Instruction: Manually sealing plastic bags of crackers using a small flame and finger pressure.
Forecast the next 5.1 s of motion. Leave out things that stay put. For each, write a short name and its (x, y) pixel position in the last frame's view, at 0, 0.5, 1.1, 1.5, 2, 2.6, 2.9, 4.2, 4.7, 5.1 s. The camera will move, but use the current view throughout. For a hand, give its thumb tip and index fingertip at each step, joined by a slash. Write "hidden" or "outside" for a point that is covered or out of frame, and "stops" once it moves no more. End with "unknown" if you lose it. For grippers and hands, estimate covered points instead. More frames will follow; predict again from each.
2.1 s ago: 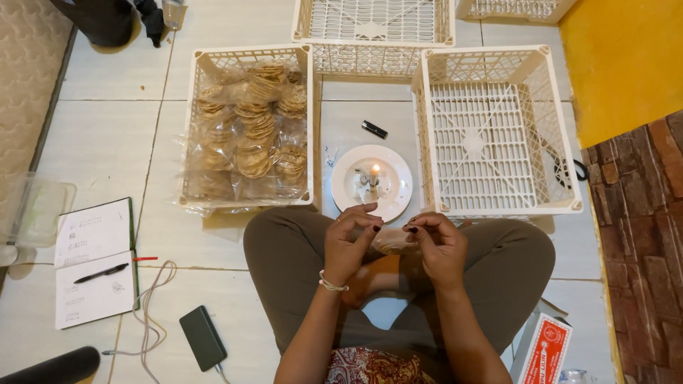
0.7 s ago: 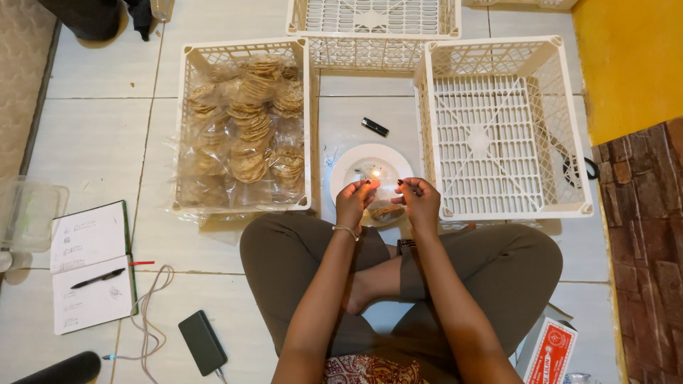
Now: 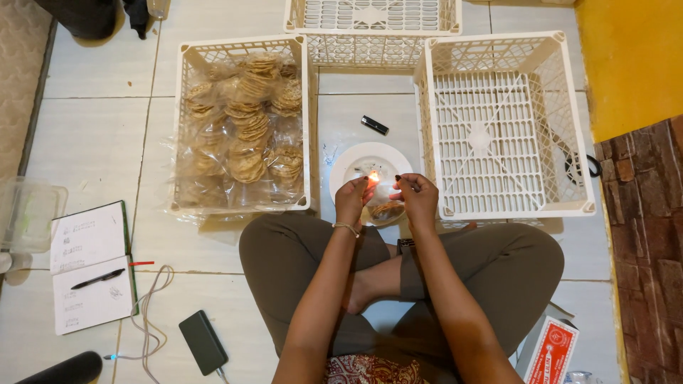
small clear plastic bag of crackers: (384, 203) (376, 206) (373, 209) (375, 204) (378, 201) (378, 200) (377, 200) (371, 208) (379, 225) (381, 233)
left hand: (365, 179)/(366, 178) (356, 189)/(357, 189) (355, 195)/(355, 193) (358, 186)/(359, 183) (360, 180)/(362, 180) (360, 179)/(362, 180) (357, 180)/(360, 180) (348, 198)/(350, 196) (356, 214)/(345, 211) (353, 235)/(364, 228)
right hand: (399, 182)/(400, 179) (389, 186)/(389, 184) (388, 194)/(387, 192) (394, 185)/(393, 183) (396, 182)/(395, 181) (397, 180)/(395, 179) (394, 180)/(393, 179) (395, 195)/(392, 196) (414, 215)/(412, 221) (403, 231)/(407, 220)

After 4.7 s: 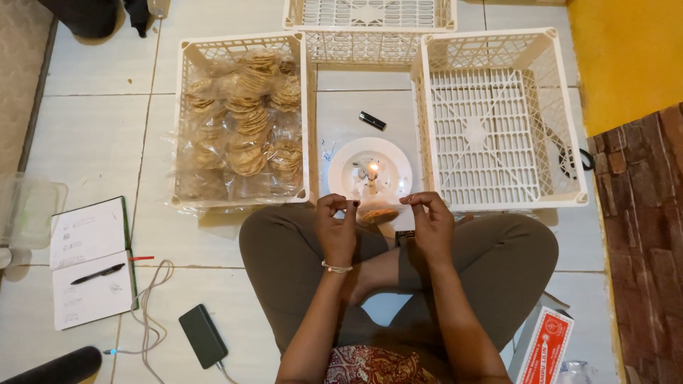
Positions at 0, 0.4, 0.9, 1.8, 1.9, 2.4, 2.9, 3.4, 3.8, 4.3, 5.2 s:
small clear plastic bag of crackers: (378, 209) (380, 216) (385, 215) (386, 227) (384, 229) (382, 225) (378, 220) (379, 225) (379, 233) (379, 226) (393, 231)
left hand: (355, 199)/(344, 196) (352, 218)/(363, 209) (363, 218)/(366, 210) (362, 220)/(365, 217) (362, 220)/(365, 218) (356, 226)/(371, 226) (367, 227)/(368, 222) (364, 224)/(365, 223) (361, 224)/(363, 224) (364, 226)/(363, 224) (388, 226)/(384, 224)
right hand: (412, 199)/(409, 205) (401, 215)/(404, 204) (412, 213)/(409, 208) (417, 211)/(417, 206) (417, 210)/(419, 204) (397, 233)/(395, 220) (397, 225)/(396, 219) (397, 222)/(395, 219) (402, 222)/(400, 218) (398, 221)/(397, 221) (396, 226)/(393, 223)

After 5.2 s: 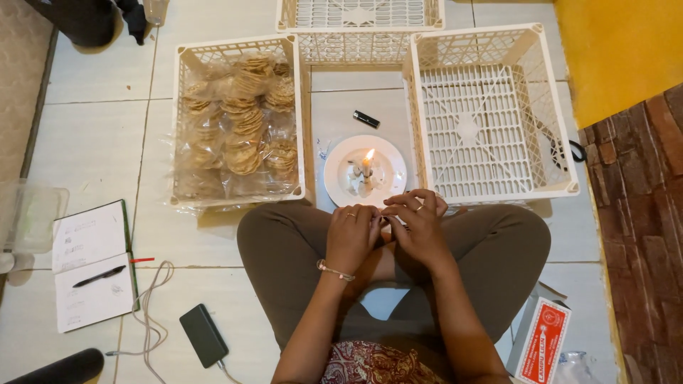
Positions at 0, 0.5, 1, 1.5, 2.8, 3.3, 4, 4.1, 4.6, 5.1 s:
small clear plastic bag of crackers: (384, 222) (388, 223) (392, 220) (388, 224) (393, 220) (384, 203) (378, 173) stops
left hand: (379, 217)/(375, 215) (381, 217)/(377, 217) (383, 219)/(380, 217) (384, 217)/(382, 214) (383, 218)/(382, 216) (375, 199)/(376, 198) (367, 172)/(369, 170) stops
right hand: (387, 218)/(383, 214) (396, 211)/(393, 213) (414, 202)/(409, 205) (391, 217)/(388, 219) (404, 209)/(404, 210) (396, 184)/(388, 186) (385, 150)/(381, 150) (385, 149)/(380, 148) (383, 147)/(393, 138) (381, 149)/(390, 141)

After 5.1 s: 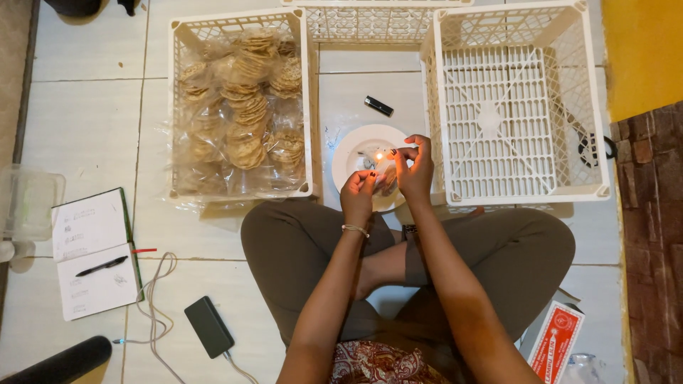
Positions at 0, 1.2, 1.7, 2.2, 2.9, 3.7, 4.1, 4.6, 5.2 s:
small clear plastic bag of crackers: (386, 177) (381, 189) (389, 203) (406, 236) (413, 267) (410, 264) (415, 268) stops
left hand: (374, 174)/(378, 172) (366, 186)/(369, 183) (380, 203)/(379, 200) (396, 239)/(398, 238) (404, 275)/(402, 274) (407, 280)/(406, 277) (408, 282)/(407, 278) stops
right hand: (395, 151)/(406, 143) (387, 163)/(399, 154) (400, 184)/(413, 180) (427, 236)/(432, 215) (430, 303)/(477, 214) (421, 278)/(429, 271) (431, 299)/(454, 251) (418, 309)/(436, 245) (408, 296)/(422, 277)

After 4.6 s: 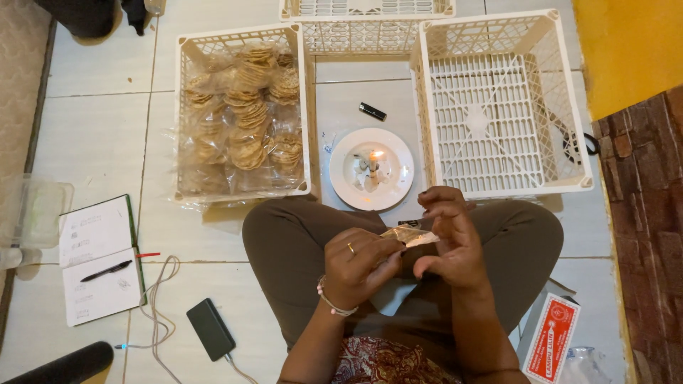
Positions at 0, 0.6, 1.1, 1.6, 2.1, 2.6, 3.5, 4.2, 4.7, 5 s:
small clear plastic bag of crackers: (408, 236) (406, 237) (403, 236) (400, 234) (402, 232) (400, 233) (404, 232) (399, 227) (410, 224) (407, 212)
left hand: (401, 247)/(400, 244) (403, 250)/(401, 246) (403, 247)/(401, 245) (399, 245)/(398, 242) (395, 242)/(394, 238) (393, 239)/(392, 237) (389, 233)/(390, 229) (396, 222)/(395, 222) (393, 220)/(391, 220) (393, 211)/(393, 209)
right hand: (410, 275)/(425, 216) (401, 264)/(414, 248) (399, 261)/(413, 247) (396, 260)/(409, 246) (405, 257)/(417, 232) (406, 243)/(420, 236) (421, 223)/(409, 213) (407, 215)/(404, 220) (433, 207)/(429, 213) (424, 182)/(418, 188)

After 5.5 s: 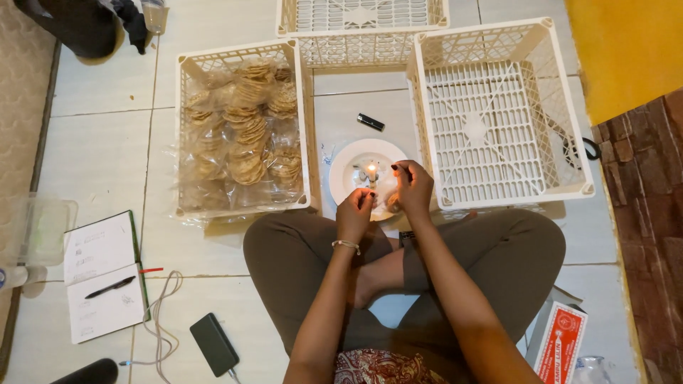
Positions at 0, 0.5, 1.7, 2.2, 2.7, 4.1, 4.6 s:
small clear plastic bag of crackers: (387, 198) (379, 190) (380, 186) (381, 184) (381, 185) (390, 216) (395, 245)
left hand: (372, 196)/(375, 197) (363, 190)/(367, 191) (362, 185)/(368, 187) (363, 182)/(369, 185) (362, 185)/(367, 187) (377, 218)/(377, 214) (378, 242)/(378, 242)
right hand: (396, 167)/(394, 170) (387, 160)/(385, 164) (391, 155)/(388, 159) (392, 153)/(389, 156) (391, 155)/(388, 158) (409, 200)/(402, 200) (391, 250)/(395, 227)

